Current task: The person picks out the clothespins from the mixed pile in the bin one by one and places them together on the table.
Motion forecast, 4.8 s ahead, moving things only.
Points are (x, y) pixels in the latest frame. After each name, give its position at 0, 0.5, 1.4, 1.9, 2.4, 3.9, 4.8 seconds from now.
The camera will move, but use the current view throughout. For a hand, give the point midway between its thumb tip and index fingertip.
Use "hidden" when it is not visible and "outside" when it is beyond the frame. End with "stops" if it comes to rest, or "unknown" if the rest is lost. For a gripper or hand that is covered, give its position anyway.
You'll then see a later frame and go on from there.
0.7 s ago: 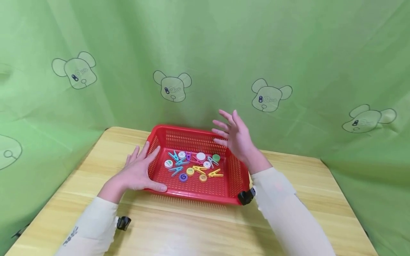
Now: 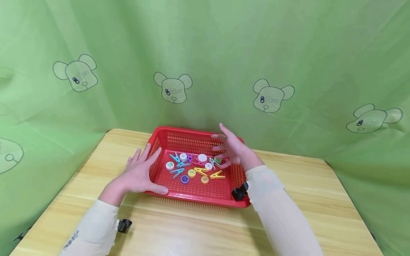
right hand: (225, 130) (225, 139) (220, 141) (212, 142) (215, 135) (212, 150) (214, 157)

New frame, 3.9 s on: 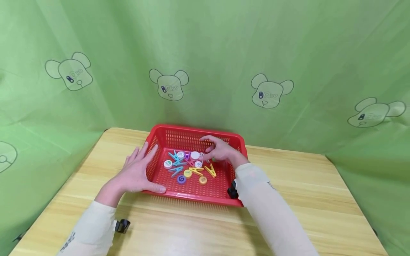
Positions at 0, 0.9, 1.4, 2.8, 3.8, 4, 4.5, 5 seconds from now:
right hand: (210, 148) (212, 155) (215, 156) (215, 159) stops

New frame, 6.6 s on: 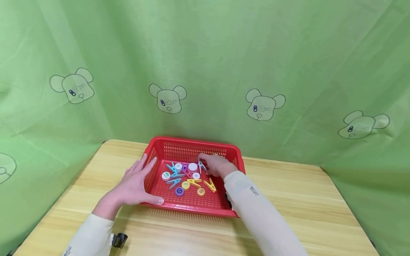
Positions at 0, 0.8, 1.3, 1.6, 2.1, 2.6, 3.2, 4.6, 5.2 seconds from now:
pale blue clothespin: (202, 166) (202, 162) (203, 160) (204, 157) (207, 153) (211, 151) (217, 153) (235, 154) (242, 156)
right hand: (211, 167) (211, 163) (213, 160) (214, 158) (218, 154) (222, 154) (229, 156) (247, 157) (254, 158)

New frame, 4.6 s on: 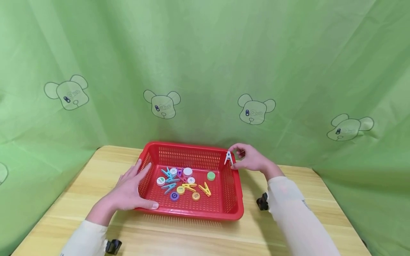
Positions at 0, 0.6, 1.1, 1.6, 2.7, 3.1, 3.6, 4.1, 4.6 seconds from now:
pale blue clothespin: (229, 157) (236, 158) (242, 160) (247, 165) (251, 174) stops
right hand: (240, 160) (247, 161) (253, 161) (257, 167) (261, 176) stops

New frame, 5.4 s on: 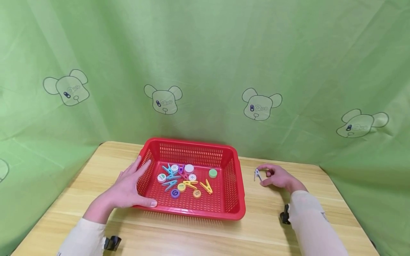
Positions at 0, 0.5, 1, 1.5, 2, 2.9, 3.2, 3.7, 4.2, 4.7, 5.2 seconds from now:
right hand: (268, 175) (268, 176) (269, 174) (269, 171) (266, 167) (260, 160) (257, 156) (250, 152) (235, 147) (224, 147) (215, 152)

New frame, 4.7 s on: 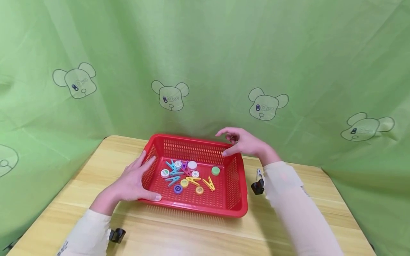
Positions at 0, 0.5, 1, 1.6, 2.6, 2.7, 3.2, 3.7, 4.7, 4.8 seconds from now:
right hand: (229, 145) (219, 150) (211, 156) (202, 167) (200, 177) (200, 177) (200, 180) stops

